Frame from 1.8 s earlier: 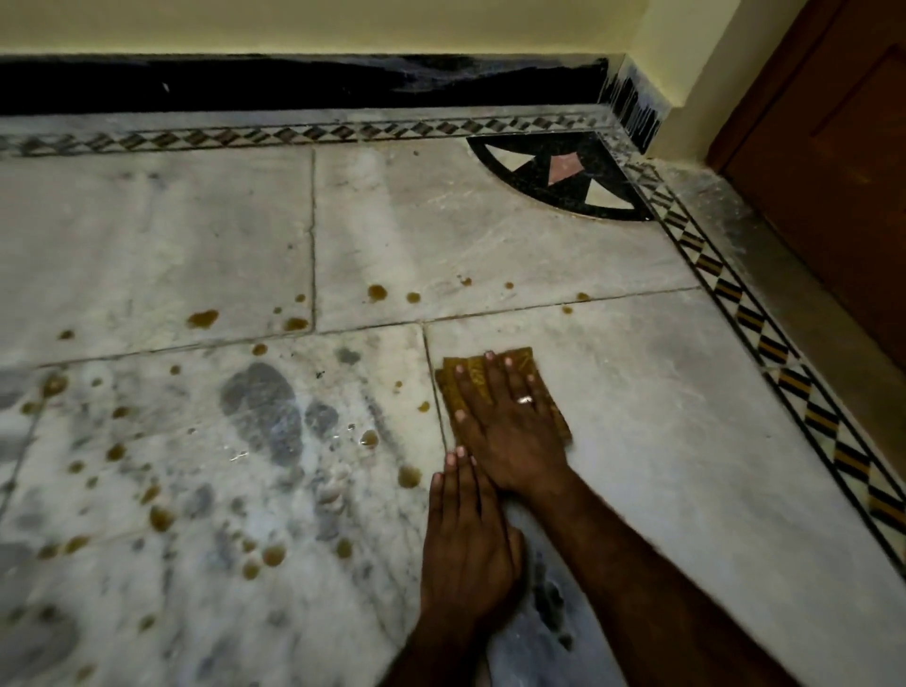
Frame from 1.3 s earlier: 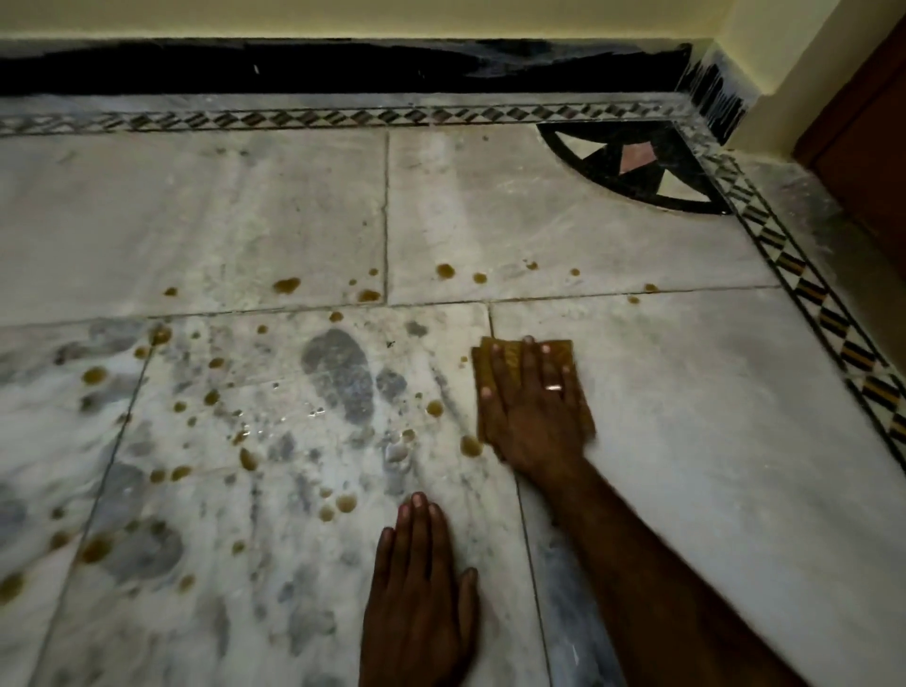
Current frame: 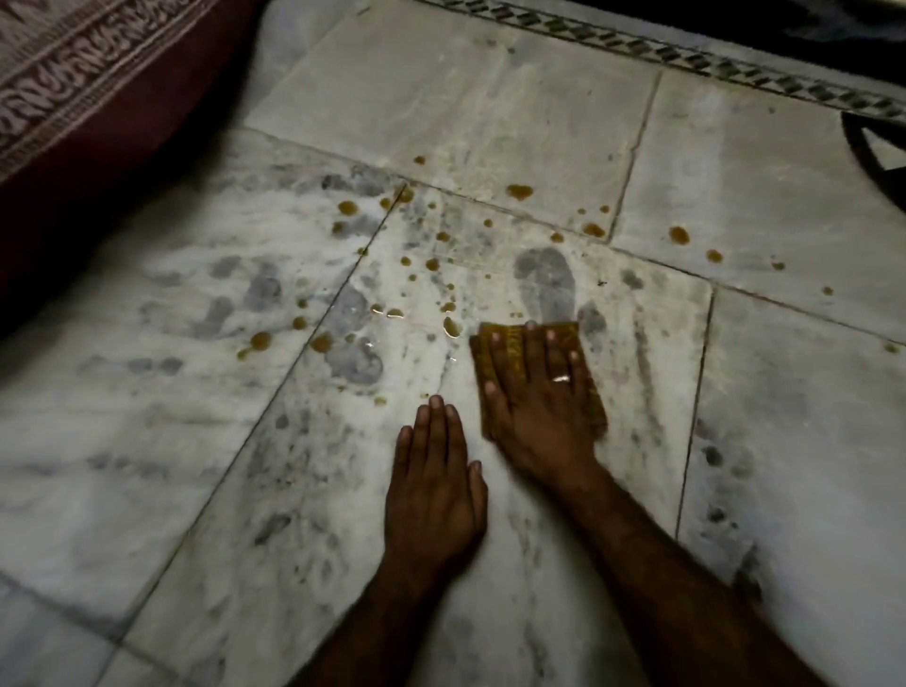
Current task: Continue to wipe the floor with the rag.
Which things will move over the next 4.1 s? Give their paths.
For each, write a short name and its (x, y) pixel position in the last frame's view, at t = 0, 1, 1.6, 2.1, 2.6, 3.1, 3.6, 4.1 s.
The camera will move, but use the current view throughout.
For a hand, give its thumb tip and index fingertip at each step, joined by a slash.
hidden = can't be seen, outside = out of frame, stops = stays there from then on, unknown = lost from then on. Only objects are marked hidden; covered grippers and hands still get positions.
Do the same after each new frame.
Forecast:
mustard-yellow patterned rag: (538, 378) (451, 398) (510, 353) (373, 316) (281, 360) (330, 290) (347, 304) (310, 306)
left hand: (467, 461)/(442, 410) (321, 441)/(298, 395) (321, 442)/(299, 398) (323, 443)/(298, 403) (272, 442)/(234, 416) (295, 429)/(253, 407) (309, 444)/(258, 412) (300, 422)/(258, 405)
right hand: (498, 386)/(506, 337) (408, 410)/(416, 355) (476, 358)/(504, 317) (333, 324)/(344, 278) (256, 397)/(233, 361) (291, 305)/(287, 260) (324, 333)/(302, 299) (293, 336)/(263, 306)

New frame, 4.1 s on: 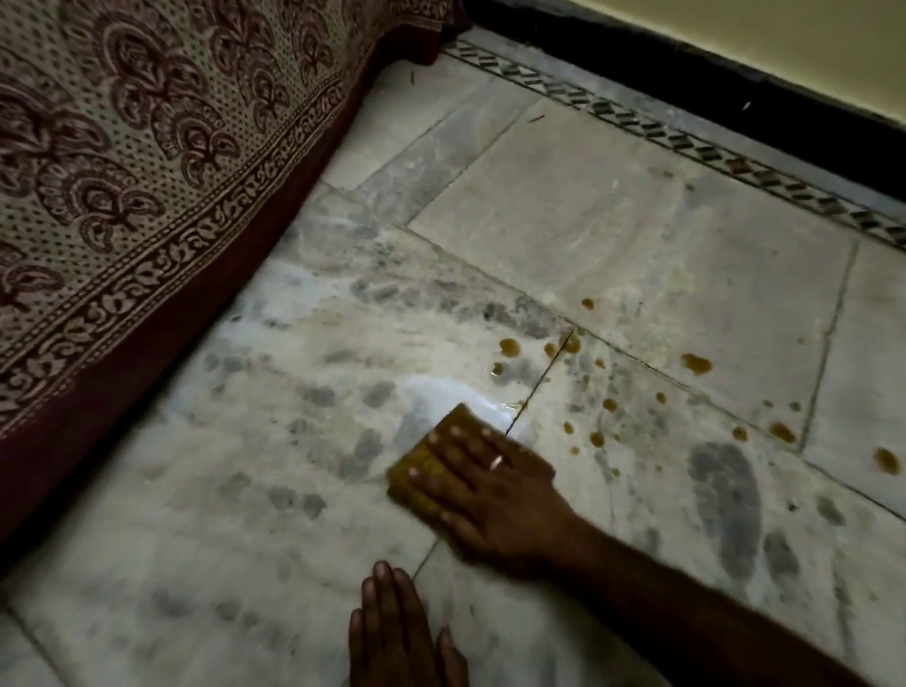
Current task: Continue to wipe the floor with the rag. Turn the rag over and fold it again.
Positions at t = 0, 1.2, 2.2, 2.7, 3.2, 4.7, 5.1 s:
mustard-yellow patterned rag: (469, 472) (637, 572) (692, 601) (688, 601) (559, 571) (614, 452) (690, 486)
left hand: (442, 616)/(393, 570) (467, 627)/(440, 563) (600, 602)/(549, 551) (533, 559)/(507, 541) (482, 542)/(516, 473) (650, 396)/(629, 408) (565, 420)/(555, 333)
right hand: (446, 504)/(419, 461) (601, 594)/(590, 535) (682, 614)/(655, 531) (612, 617)/(635, 565) (625, 577)/(646, 549) (693, 450)/(682, 447) outside

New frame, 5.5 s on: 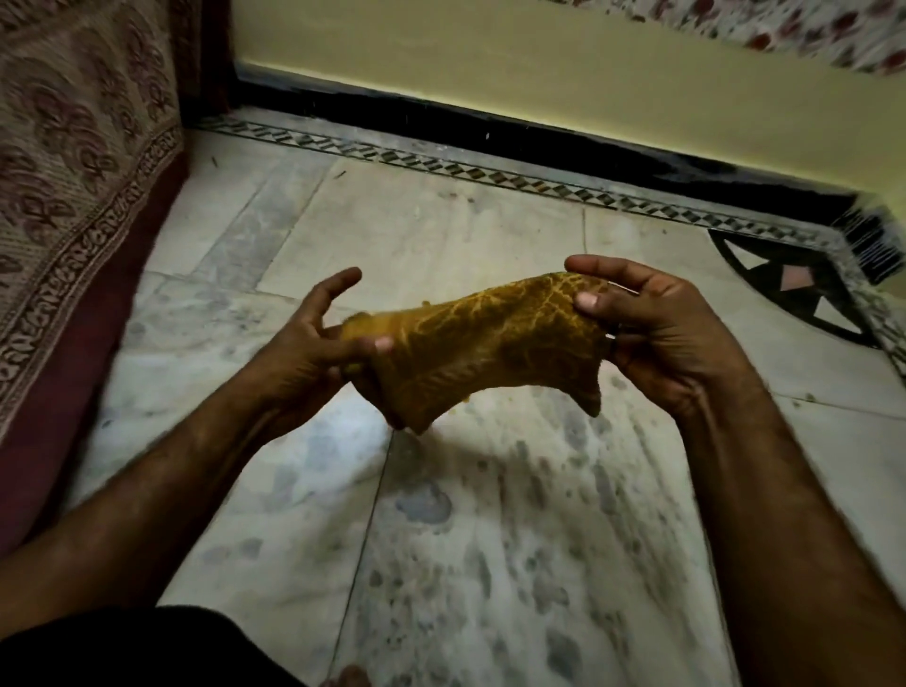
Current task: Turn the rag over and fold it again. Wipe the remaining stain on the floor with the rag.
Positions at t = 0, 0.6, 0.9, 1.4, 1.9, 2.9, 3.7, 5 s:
mustard-yellow patterned rag: (478, 347) (491, 370) (481, 391) (449, 380) (452, 398) (440, 452) (380, 386) (401, 321)
left hand: (395, 356)/(370, 276) (386, 377)/(405, 356) (427, 428)/(469, 356) (442, 363)/(458, 350) (434, 406)/(470, 336) (367, 424)/(343, 390) (350, 396)/(318, 360) (349, 404)/(324, 375)
right hand: (580, 304)/(569, 267) (564, 325)/(570, 310) (549, 330)/(560, 323) (434, 415)/(434, 397) (469, 421)/(481, 360) (410, 483)/(413, 433) (347, 416)/(336, 375) (374, 337)/(375, 302)

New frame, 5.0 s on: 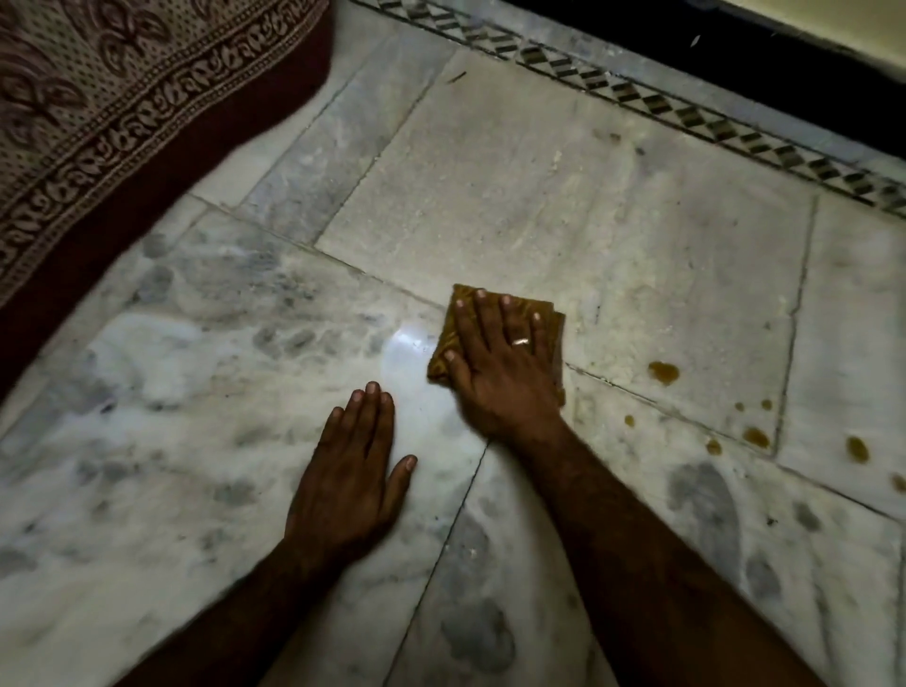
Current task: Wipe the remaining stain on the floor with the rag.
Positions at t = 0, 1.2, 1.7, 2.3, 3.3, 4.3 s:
mustard-yellow patterned rag: (500, 341) (527, 486) (656, 539) (623, 381) (790, 459) (811, 676)
left hand: (406, 455)/(380, 399) (407, 460)/(384, 400) (438, 452)/(423, 395) (534, 388)/(527, 342) (536, 391)/(531, 340) (714, 561)/(690, 494)
right hand: (457, 357)/(469, 303) (470, 504)/(494, 442) (607, 534)/(653, 491) (581, 379)/(603, 334) (747, 459)/(775, 417) (742, 676)/(762, 610)

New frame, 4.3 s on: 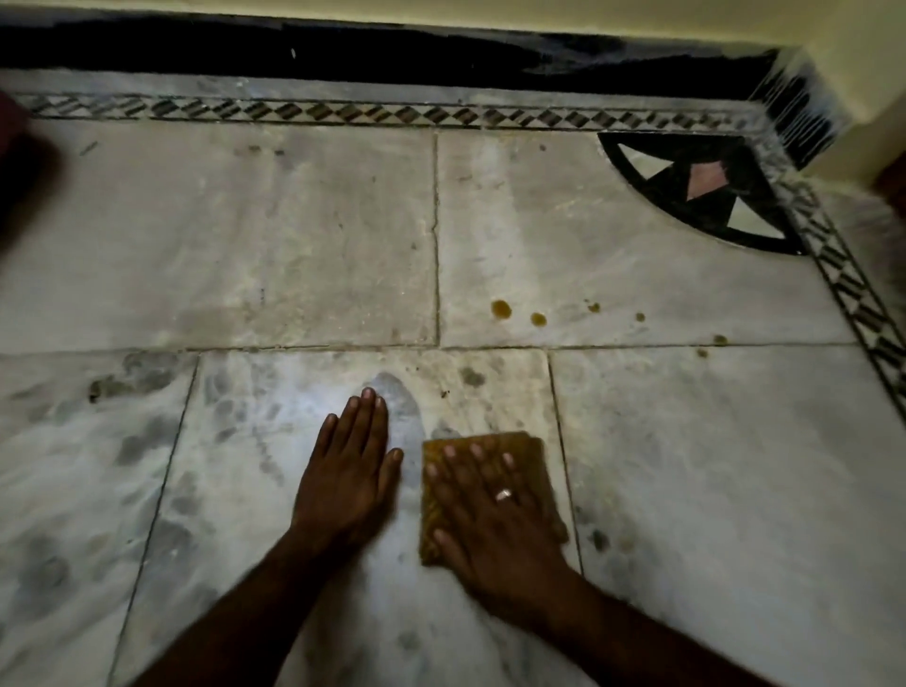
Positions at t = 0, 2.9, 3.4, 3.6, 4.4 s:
mustard-yellow patterned rag: (491, 496) (713, 466) (700, 410) (683, 525) outside
left hand: (394, 448)/(376, 405) (475, 390)/(473, 351) (472, 396)/(469, 355) (490, 445)/(469, 393) (526, 610)/(515, 535)
right hand: (444, 527)/(441, 466) (682, 447)/(731, 431) (663, 400)/(690, 375) (639, 516)/(673, 481) outside/(602, 655)

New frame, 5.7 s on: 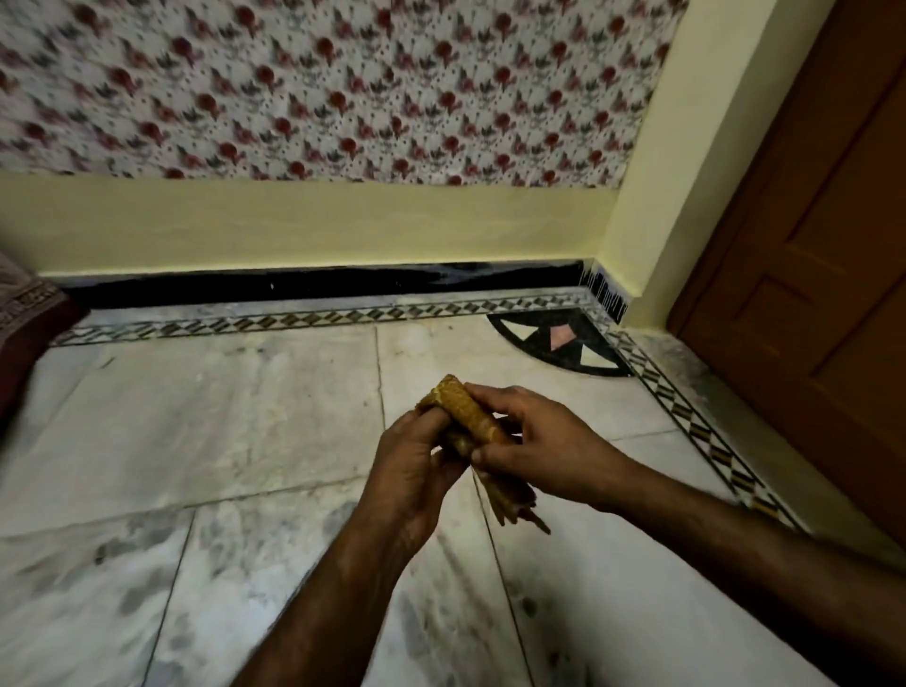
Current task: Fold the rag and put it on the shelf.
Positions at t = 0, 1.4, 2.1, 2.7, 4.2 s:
mustard-yellow patterned rag: (478, 442) (452, 468) (434, 438) (418, 410) (378, 426)
left hand: (461, 420)/(480, 419) (319, 390)/(373, 412) (336, 393)/(358, 371) (318, 385)/(317, 348) (361, 432)/(374, 362)
right hand: (474, 448)/(452, 382) (534, 316)/(495, 365) (529, 396)/(516, 378) (518, 383)/(517, 367) (420, 383)/(432, 381)

